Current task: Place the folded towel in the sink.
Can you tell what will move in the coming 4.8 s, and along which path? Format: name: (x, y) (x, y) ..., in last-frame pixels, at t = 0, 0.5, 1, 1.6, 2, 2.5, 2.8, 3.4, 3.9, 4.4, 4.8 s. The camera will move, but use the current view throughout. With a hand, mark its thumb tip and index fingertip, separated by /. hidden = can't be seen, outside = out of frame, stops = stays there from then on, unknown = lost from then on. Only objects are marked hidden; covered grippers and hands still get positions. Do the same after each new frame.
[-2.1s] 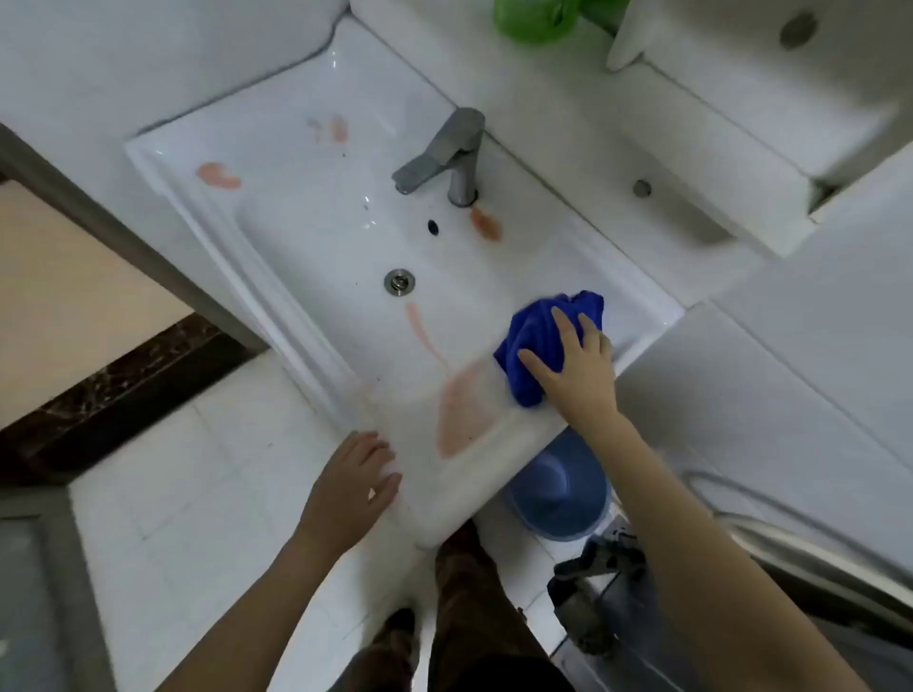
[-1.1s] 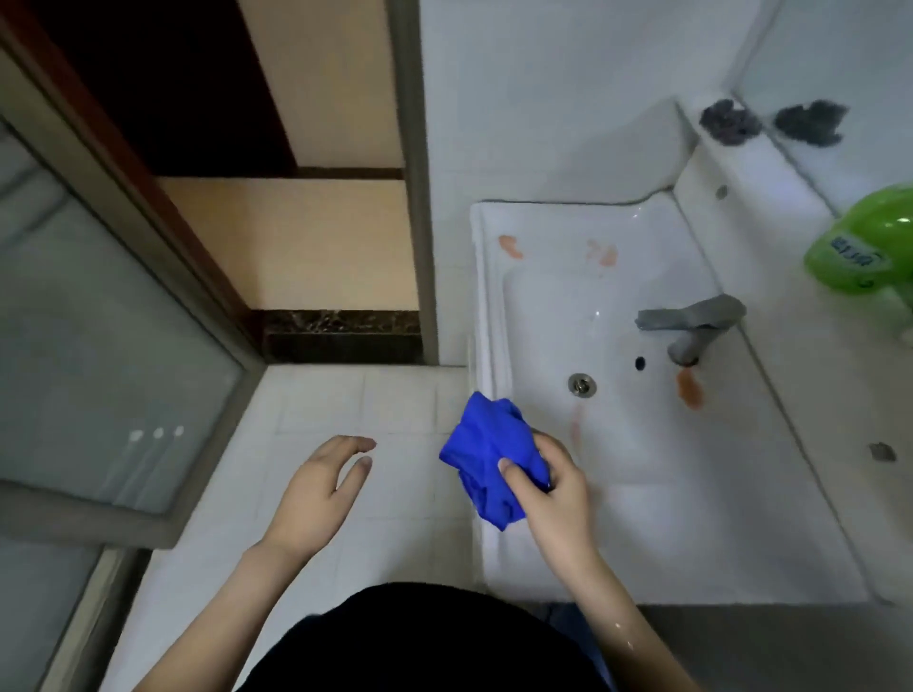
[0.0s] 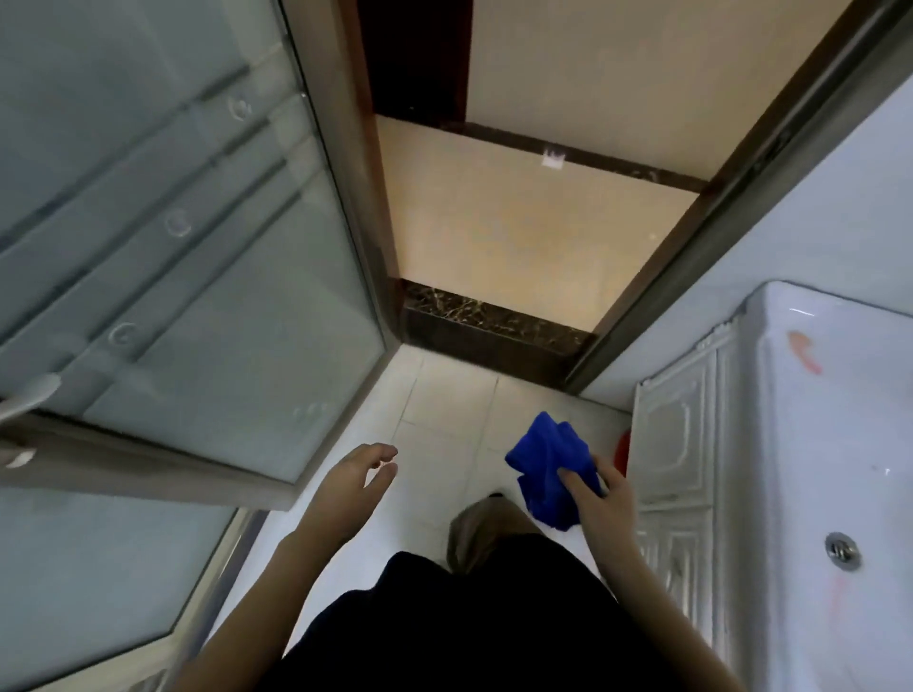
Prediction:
blue towel: (552, 468) (541, 296) (617, 278) (677, 411) (848, 485) (912, 538) (817, 521) (833, 494) (816, 504) (867, 520) (837, 530)
left hand: (390, 467)/(398, 458) (418, 290)/(424, 291) (529, 216)/(532, 224) (666, 307)/(669, 313) (792, 361)/(797, 369) (836, 435)/(834, 443) (809, 435)/(777, 436) (805, 446)/(797, 450) (806, 487)/(800, 484) (877, 496)/(868, 489) (856, 484)/(848, 476)
right hand: (559, 469)/(564, 461) (549, 292)/(557, 285) (618, 285)/(627, 276) (670, 417)/(678, 416) (847, 496)/(863, 499) (902, 547)/outside (793, 508)/(805, 519) (861, 510)/(874, 514) (856, 510)/(847, 514) (908, 572)/(906, 580) (858, 592)/(892, 618)

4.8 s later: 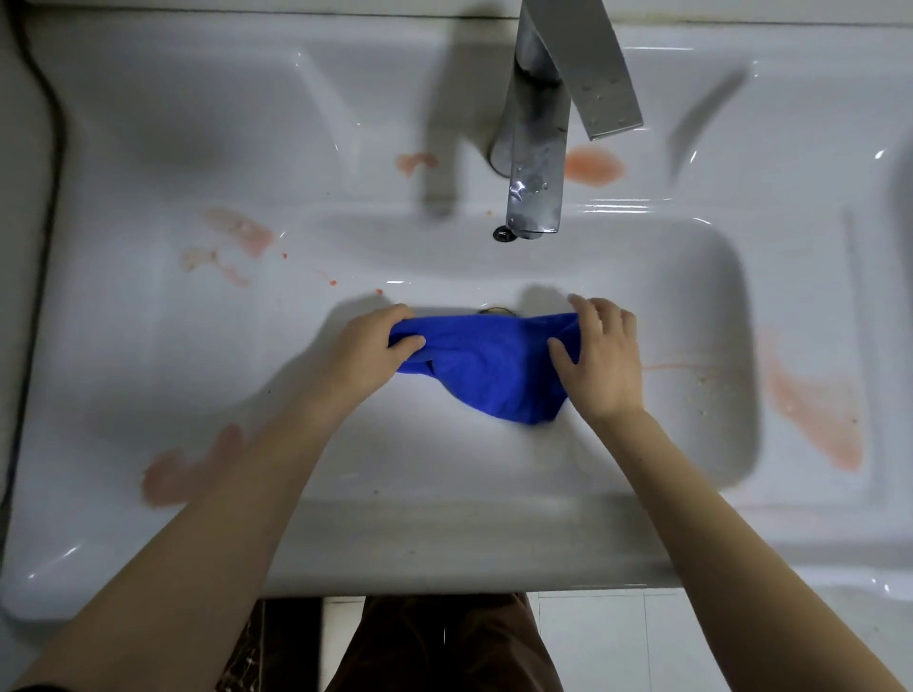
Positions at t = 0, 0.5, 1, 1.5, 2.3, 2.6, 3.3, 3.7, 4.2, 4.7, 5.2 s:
blue towel: (488, 361) (482, 363) (472, 387) (491, 335) (474, 338) (467, 357) (463, 373) (466, 372) (481, 328) (468, 344) (532, 322)
left hand: (413, 333)/(402, 337) (404, 330)/(400, 346) (409, 371)/(388, 342) (405, 295)/(392, 263) (368, 318)/(369, 328) (366, 346)/(357, 354) (418, 312)/(417, 293) (415, 315)/(413, 315) (419, 342)/(369, 336) (379, 329)/(392, 342) (588, 346)/(579, 312)
right hand: (560, 343)/(577, 306) (537, 331)/(536, 341) (532, 339)/(533, 314) (577, 319)/(582, 298) (546, 361)/(532, 323) (531, 316)/(528, 294) (544, 344)/(538, 349) (550, 341)/(556, 349) (539, 336)/(552, 297) (533, 356)/(544, 311) (611, 355)/(609, 317)

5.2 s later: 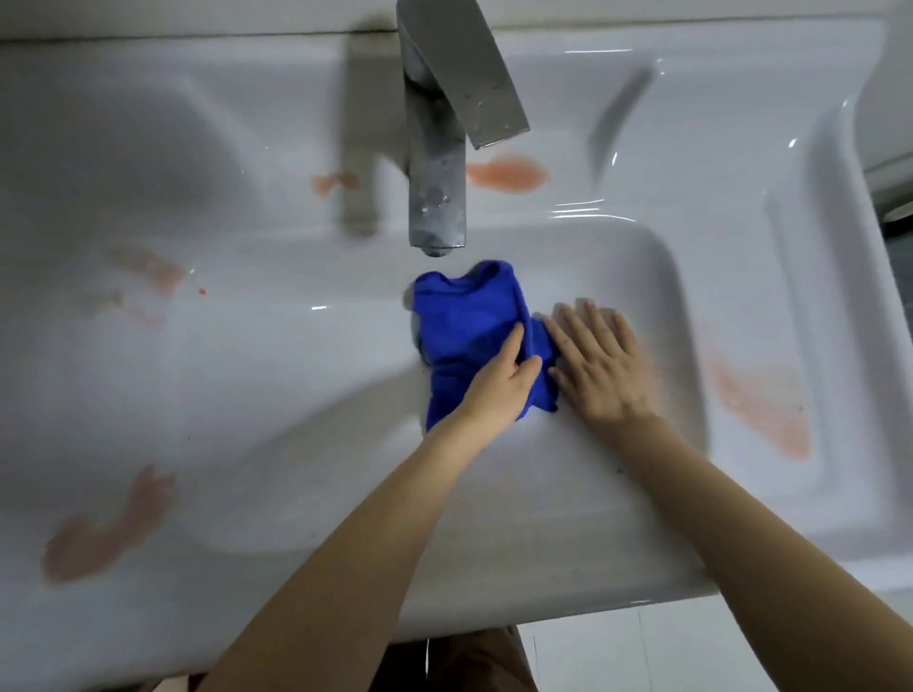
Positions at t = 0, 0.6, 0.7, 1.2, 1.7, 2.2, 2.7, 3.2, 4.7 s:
blue towel: (478, 335) (469, 359) (455, 366) (459, 390) (453, 408) (431, 372) (436, 369) (442, 367) (502, 361)
left hand: (534, 356)/(524, 321) (445, 336)/(436, 334) (433, 336)/(424, 327) (411, 404)/(395, 403) (356, 388)/(349, 411) (337, 335)/(325, 346) (368, 382)/(363, 338) (379, 385)/(362, 384) (454, 379)/(449, 340)
right hand: (559, 363)/(556, 323) (489, 363)/(501, 316) (472, 390)/(492, 338) (446, 346)/(438, 326) (511, 379)/(533, 383) (523, 331)/(523, 323) (494, 373)/(513, 319) (490, 371)/(512, 318) (499, 360)/(507, 311)

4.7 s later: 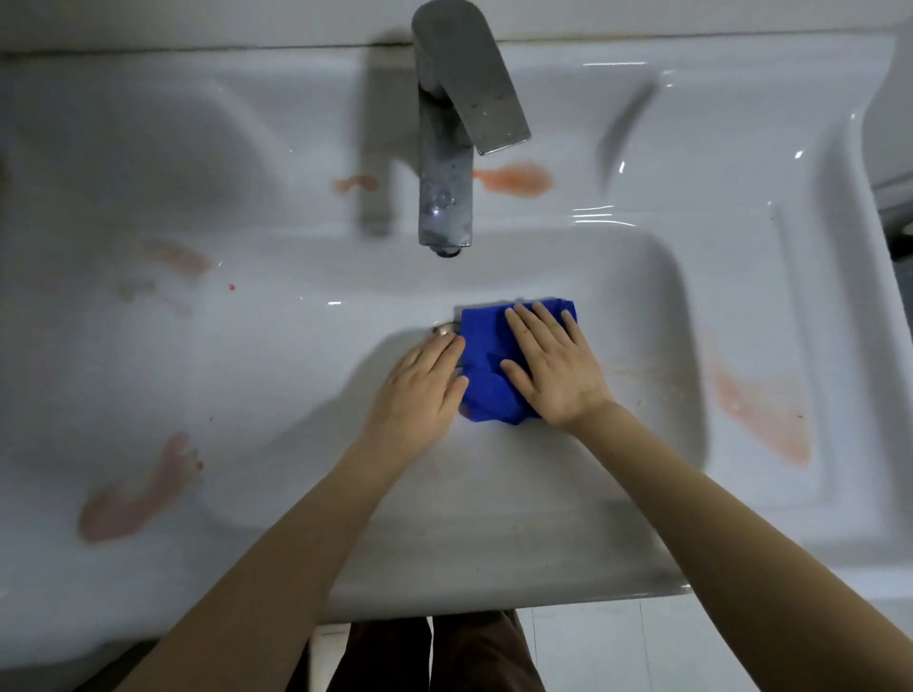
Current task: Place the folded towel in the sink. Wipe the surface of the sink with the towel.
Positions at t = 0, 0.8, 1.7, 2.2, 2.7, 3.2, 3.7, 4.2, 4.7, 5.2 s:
blue towel: (506, 360) (472, 402) (189, 444) (159, 342) (85, 408) (62, 533) (52, 600) (157, 252) (160, 235) (237, 188)
left hand: (459, 375)/(455, 337) (290, 438)/(302, 428) (21, 600)/(50, 605) (61, 608)/(68, 589) (79, 637)/(53, 608) (74, 645)/(31, 625) (59, 655)/outside (49, 604)/(57, 595) (59, 580)/(81, 570) (47, 586)/(78, 562)
right hand: (503, 358)/(513, 311) (437, 360)/(473, 354) (131, 440)/(203, 374) (90, 348)/(146, 308) (12, 418)/(58, 372) outside/(29, 497) outside/(2, 591) (87, 250)/(127, 215) (101, 229)/(136, 199) (206, 199)/(207, 160)

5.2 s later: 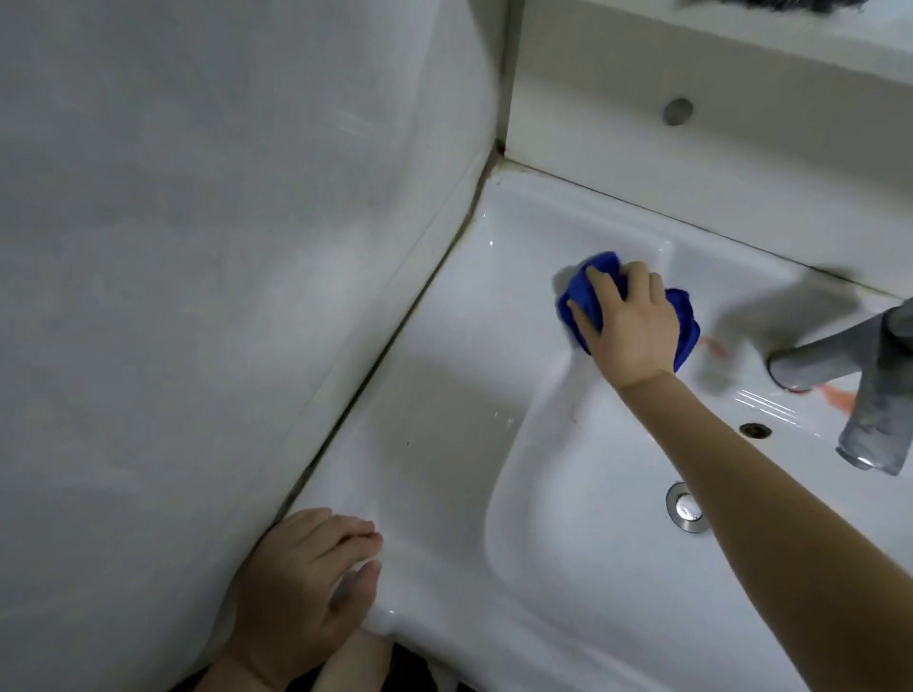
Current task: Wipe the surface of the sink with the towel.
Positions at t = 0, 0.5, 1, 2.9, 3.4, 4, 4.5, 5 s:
blue towel: (613, 307) (440, 386) (436, 450) hidden hidden (497, 294) (387, 519) outside
left hand: (372, 551)/(380, 539) (368, 543)/(359, 550) (368, 553)/(362, 549) unknown
right hand: (584, 303)/(603, 278) (403, 375)/(430, 351) (392, 465)/(407, 422) unknown

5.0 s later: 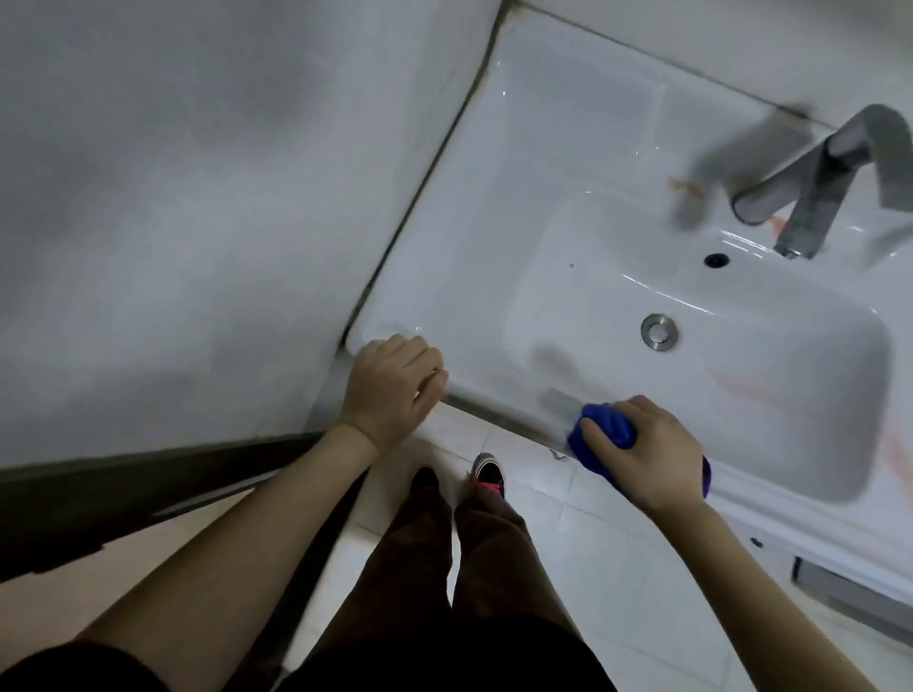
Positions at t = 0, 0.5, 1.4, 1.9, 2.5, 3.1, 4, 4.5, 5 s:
blue towel: (619, 442) (666, 470) (660, 464) (718, 496) (707, 493) (510, 402) (721, 490) (704, 483) (868, 556)
left hand: (436, 366)/(428, 375) (428, 364)/(430, 375) (441, 365)/(425, 377) (447, 368)/(429, 375) (446, 369)/(430, 377) (439, 364)/(427, 376) (643, 459)/(623, 466) (636, 452)/(624, 463) (644, 455)/(628, 464)
right hand: (591, 423)/(601, 440) (642, 444)/(652, 461) (619, 453)/(648, 466) (673, 480)/(694, 458) (669, 486)/(688, 468) (482, 378)/(500, 389) (696, 468)/(706, 480) (682, 466)/(694, 481) (838, 527)/(850, 542)

